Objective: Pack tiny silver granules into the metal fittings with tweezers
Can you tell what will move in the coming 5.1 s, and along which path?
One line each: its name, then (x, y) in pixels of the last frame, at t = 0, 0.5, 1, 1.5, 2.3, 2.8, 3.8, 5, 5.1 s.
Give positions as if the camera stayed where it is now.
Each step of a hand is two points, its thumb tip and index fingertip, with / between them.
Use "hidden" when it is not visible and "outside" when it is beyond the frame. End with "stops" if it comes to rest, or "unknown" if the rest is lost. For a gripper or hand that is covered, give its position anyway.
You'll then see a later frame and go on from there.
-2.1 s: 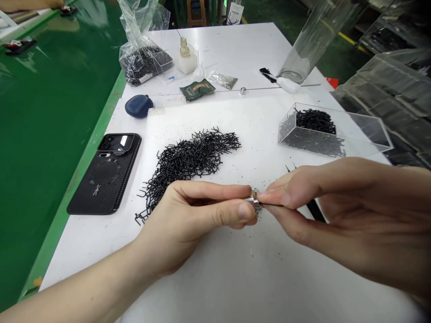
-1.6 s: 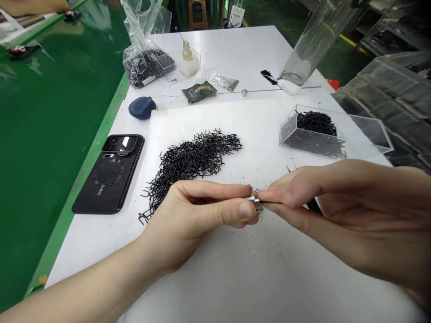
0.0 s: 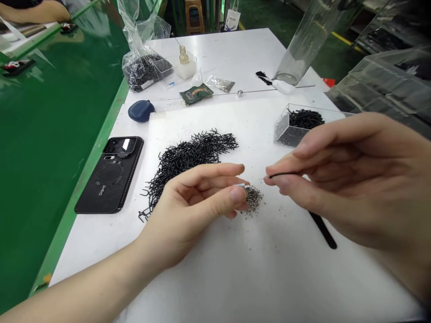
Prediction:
small square metal fitting: (242, 187) (249, 213) (251, 222) (253, 230) stops
short black curved tube: (283, 175) (287, 165) (281, 171) (284, 172) (283, 180) (284, 173) (259, 192) (263, 197) (263, 197)
left hand: (263, 193)/(246, 173) (267, 235)/(271, 219) (268, 235)/(267, 243) (255, 249)/(287, 177) (229, 214)/(295, 186) (236, 211)/(291, 175) (261, 206)/(270, 184) (267, 215)/(272, 190) (266, 211)/(275, 190)
right hand: (267, 175)/(293, 159) (268, 171)/(301, 148) (265, 174)/(291, 163) (265, 174)/(298, 153) (270, 180)/(295, 180) (267, 178)/(310, 166) (243, 216)/(263, 160) (253, 200)/(294, 193) (252, 200)/(294, 196)

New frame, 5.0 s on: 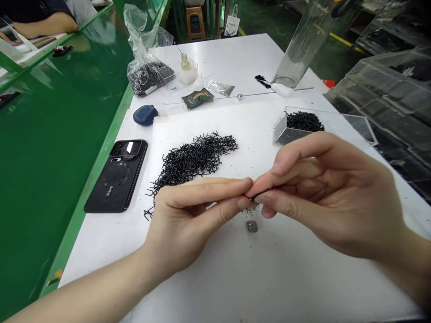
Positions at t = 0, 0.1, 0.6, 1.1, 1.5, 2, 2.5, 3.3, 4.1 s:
short black curved tube: (259, 193) (260, 193) (262, 194) (259, 193) (259, 192) (260, 194) (265, 190) (266, 183) (274, 158)
left hand: (265, 211)/(266, 185) (264, 207)/(269, 186) (266, 211)/(271, 191) (268, 208)/(263, 183) (271, 207)/(267, 182) (272, 210)/(271, 184) (284, 231)/(288, 184) (258, 194)/(275, 172) (239, 186)/(241, 168)
right hand: (251, 196)/(286, 188) (249, 196)/(286, 191) (249, 205)/(287, 196) (251, 194)/(286, 191) (250, 195)/(287, 186) (249, 207)/(289, 186) (252, 210)/(297, 182) (253, 200)/(295, 172) (262, 160)/(281, 158)

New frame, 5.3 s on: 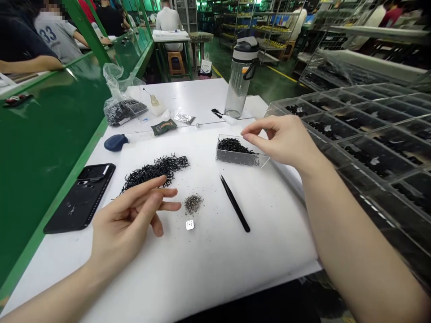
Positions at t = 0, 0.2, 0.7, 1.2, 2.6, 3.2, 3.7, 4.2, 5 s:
small square metal fitting: (190, 225) (190, 225) (190, 225) (192, 228) (182, 219) (190, 270) (189, 258) stops
black tweezers: (235, 204) (235, 204) (237, 209) (239, 157) (217, 176) (220, 185) (227, 243) (221, 280) (218, 282)
left hand: (162, 191)/(165, 181) (161, 196)/(160, 209) (146, 209)/(165, 229) (189, 227)/(192, 225) (181, 224)/(179, 220) (186, 261)/(191, 262) (185, 261)/(187, 262) stops
right hand: (245, 136)/(241, 138) (247, 131)/(244, 134) (224, 199)/(227, 189) (216, 153)/(204, 161) (191, 210)/(197, 207) (194, 226)/(194, 223) (200, 310)/(188, 310) (190, 318)/(183, 318) (188, 321)/(188, 322)

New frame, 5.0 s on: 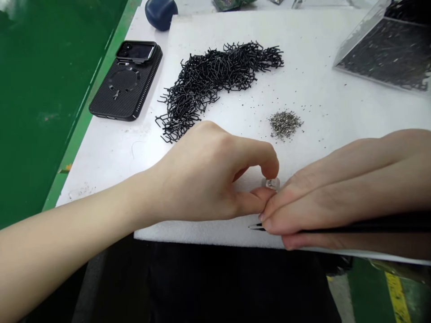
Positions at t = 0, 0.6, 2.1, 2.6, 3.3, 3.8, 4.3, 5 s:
black tweezers: (350, 224) (406, 128) outside outside (402, 101) (400, 101) outside outside
left hand: (259, 186)/(262, 186) (254, 180)/(259, 182) (256, 176)/(257, 180) (260, 174)/(267, 179) (259, 177)/(262, 178) (257, 180)/(261, 179) (265, 176)/(262, 179) (254, 177)/(267, 175)
right hand: (294, 252)/(279, 250) (316, 184)/(308, 176) (300, 164)/(290, 161) (297, 162)/(289, 168) (293, 172)/(292, 174) (287, 171)/(291, 176) (328, 157)/(309, 159) (321, 144)/(316, 153)

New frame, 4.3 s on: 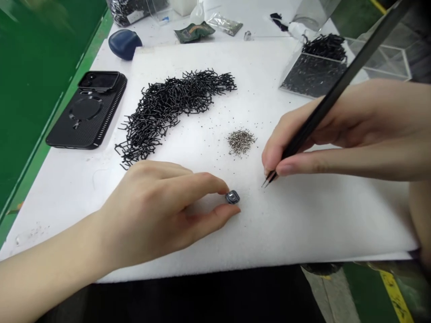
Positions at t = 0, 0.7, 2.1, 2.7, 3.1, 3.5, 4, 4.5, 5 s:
black tweezers: (335, 93) (337, 90) (299, 142) (301, 139) (305, 136) (309, 123) (314, 106) (314, 99) (312, 100)
left hand: (226, 198)/(225, 199) (218, 198)/(229, 195) (223, 203)/(227, 201) (222, 203)/(226, 201) (223, 203)/(228, 200) (223, 204)/(224, 203) (218, 192)/(222, 195) (216, 195)/(222, 196) (216, 198)/(222, 197)
right hand: (271, 177)/(262, 178) (262, 167)/(260, 175) (250, 199)/(243, 194) (247, 203)/(244, 199) (249, 205)/(242, 200) (242, 186)/(243, 189) (241, 167)/(240, 168) (240, 173)/(240, 170) (244, 174)/(241, 166)

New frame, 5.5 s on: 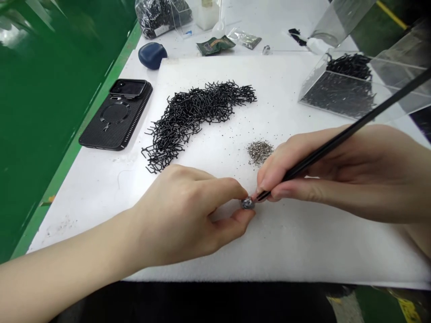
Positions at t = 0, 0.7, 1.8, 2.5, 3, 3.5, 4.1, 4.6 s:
black tweezers: (346, 135) (344, 136) (345, 135) (349, 130) (382, 166) (334, 185) stops
left hand: (237, 203)/(241, 208) (238, 205)/(241, 206) (238, 205)/(240, 205) (238, 205)/(239, 207) (232, 199)/(240, 200) (237, 205)/(250, 205) (241, 214)/(242, 218) (242, 220)/(253, 213)
right hand: (263, 203)/(268, 207) (263, 206)/(269, 206) (256, 198)/(268, 206) (260, 194)/(269, 198) (343, 140)/(316, 148) (313, 130)/(293, 145) (178, 136)/(176, 152) (208, 90)/(214, 101)

